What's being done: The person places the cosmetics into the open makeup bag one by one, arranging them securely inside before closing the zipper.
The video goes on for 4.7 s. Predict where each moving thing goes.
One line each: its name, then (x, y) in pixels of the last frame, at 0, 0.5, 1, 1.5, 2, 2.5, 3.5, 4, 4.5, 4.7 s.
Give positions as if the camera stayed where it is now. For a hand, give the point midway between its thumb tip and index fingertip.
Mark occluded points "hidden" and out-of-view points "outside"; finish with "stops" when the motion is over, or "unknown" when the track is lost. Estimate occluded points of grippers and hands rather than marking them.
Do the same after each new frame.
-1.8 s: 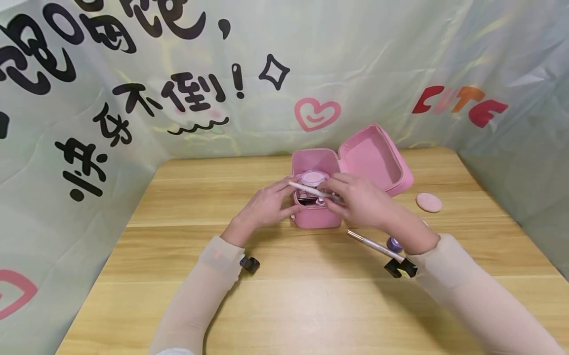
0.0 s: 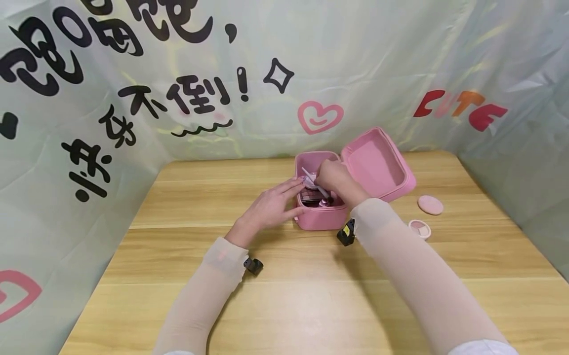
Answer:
right hand: (326, 183) (328, 177) (330, 171) (334, 178) (340, 195) (348, 217) (367, 232) (375, 237) (375, 245) (375, 245)

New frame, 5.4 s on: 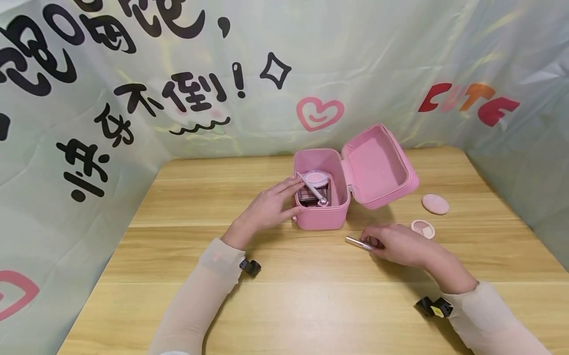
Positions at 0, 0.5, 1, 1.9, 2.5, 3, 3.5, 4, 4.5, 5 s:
slim silver cosmetic pencil: (375, 249) (373, 248) (367, 244) (342, 214) (324, 176) (319, 169) (315, 173) (315, 181) (317, 187) (317, 187)
right hand: (373, 250) (369, 248) (364, 242) (345, 214) (328, 175) (321, 162) (317, 168) (322, 178) (319, 169) (322, 171)

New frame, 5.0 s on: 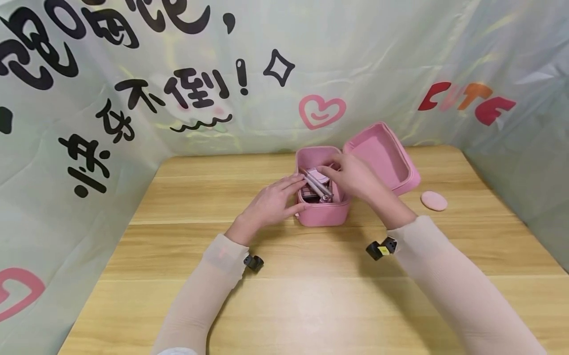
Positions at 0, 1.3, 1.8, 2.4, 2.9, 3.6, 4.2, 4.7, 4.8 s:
small purple bottle: (403, 243) (403, 243) (403, 243) (403, 243) (404, 241) (403, 242) (390, 238) (381, 236) (378, 234)
right hand: (325, 168) (364, 220) (380, 232) (394, 239) (397, 244) (399, 248) (387, 243) (380, 240) (378, 238)

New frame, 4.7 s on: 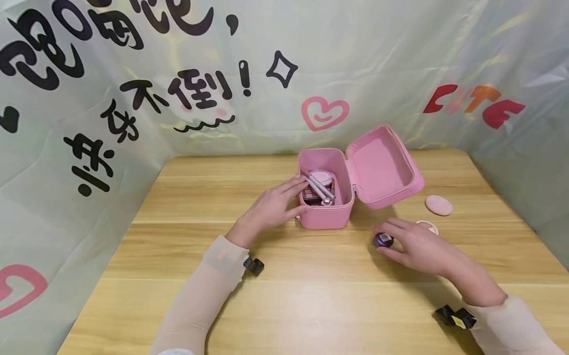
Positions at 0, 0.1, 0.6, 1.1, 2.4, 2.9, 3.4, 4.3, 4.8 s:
small purple bottle: (383, 241) (380, 238) (359, 225) (340, 207) (309, 186) stops
right hand: (382, 245) (380, 243) (356, 230) (340, 210) (331, 192) (339, 197) (351, 209) (380, 223) (409, 224)

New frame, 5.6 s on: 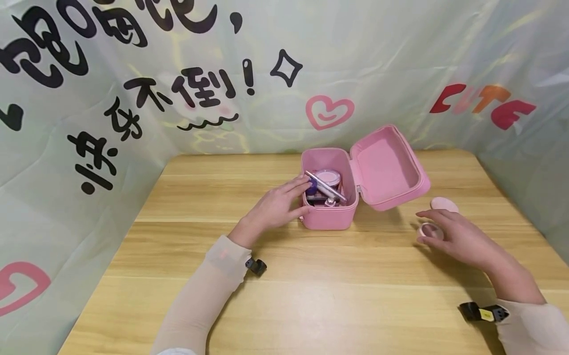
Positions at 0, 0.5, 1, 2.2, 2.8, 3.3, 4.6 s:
small round white makeup compact: (431, 233) (431, 233) (431, 234) (415, 234) (390, 238) (361, 222) (328, 184)
right hand: (424, 229) (424, 233) (426, 235) (413, 234) (387, 240) (359, 223) (329, 181)

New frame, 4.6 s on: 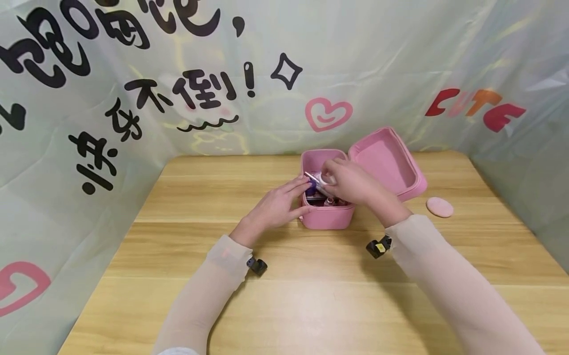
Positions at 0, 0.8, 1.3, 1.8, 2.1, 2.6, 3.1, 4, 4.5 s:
right hand: (328, 181) (325, 185) (326, 184) (344, 189) (363, 190) (405, 182) (435, 181) (449, 188) (445, 194)

